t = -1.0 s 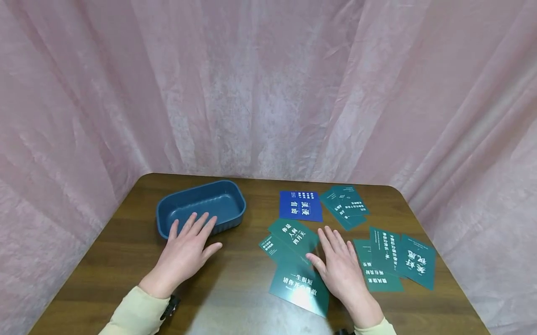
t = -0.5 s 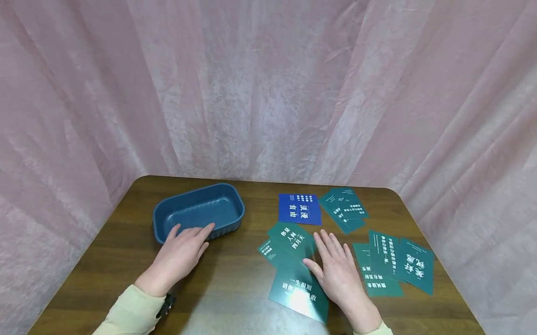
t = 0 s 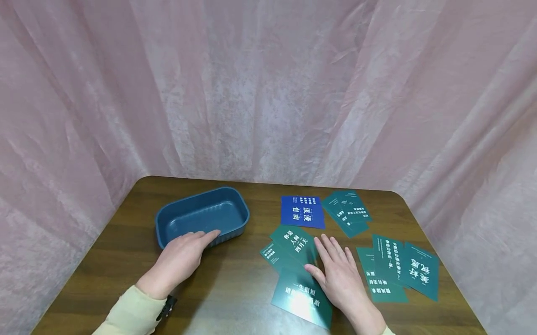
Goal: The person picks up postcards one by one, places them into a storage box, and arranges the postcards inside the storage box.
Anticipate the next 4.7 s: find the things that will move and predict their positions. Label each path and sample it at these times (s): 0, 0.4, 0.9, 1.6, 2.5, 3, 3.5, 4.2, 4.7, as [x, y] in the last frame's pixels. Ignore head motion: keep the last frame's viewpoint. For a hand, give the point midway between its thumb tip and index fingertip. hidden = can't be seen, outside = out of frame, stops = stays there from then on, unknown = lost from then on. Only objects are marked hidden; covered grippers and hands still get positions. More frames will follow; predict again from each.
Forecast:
blue plastic storage box: [203, 217] [211, 225] [216, 235] [222, 247] stops
left hand: [209, 239] [210, 247] [210, 260] [214, 274] [196, 219] [193, 217] stops
right hand: [307, 251] [307, 252] [310, 255] [314, 261] [309, 274] [307, 289] [311, 290] [312, 288] [314, 283]

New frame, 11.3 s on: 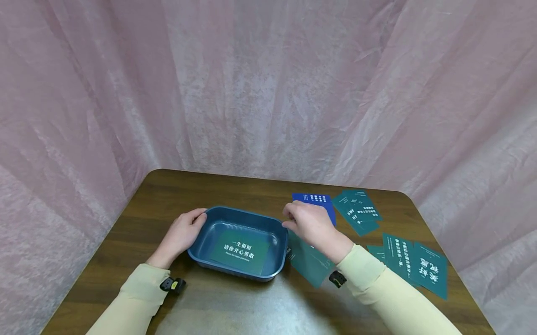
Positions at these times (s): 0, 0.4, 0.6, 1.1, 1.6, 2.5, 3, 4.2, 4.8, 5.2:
green postcard with three columns of large white text: [309, 243] [309, 243] [313, 239] [312, 239] [313, 240] [316, 243] [317, 244] [319, 246] stops
right hand: [281, 222] [308, 231] [316, 240] [312, 242] [314, 242] [319, 245] [320, 243] [320, 236] stops

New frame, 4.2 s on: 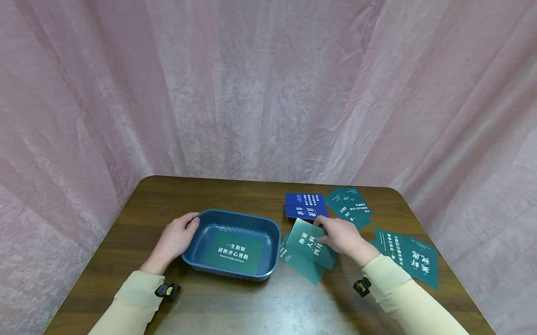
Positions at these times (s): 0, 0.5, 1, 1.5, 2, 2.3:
green postcard with three columns of large white text: [311, 244] [311, 246] [313, 246] [313, 238] [308, 229] [306, 222]
right hand: [314, 234] [315, 235] [315, 233] [315, 225] [310, 216] [309, 210]

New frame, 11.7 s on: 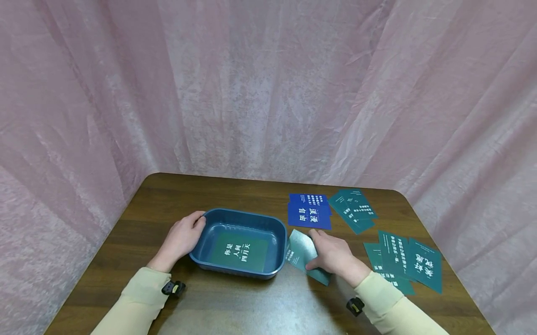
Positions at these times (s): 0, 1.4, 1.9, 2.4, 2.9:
green postcard with small white text: [308, 257] [323, 250] [323, 240] [319, 227] [301, 223]
right hand: [305, 253] [320, 235] [324, 223] [320, 210] [304, 206]

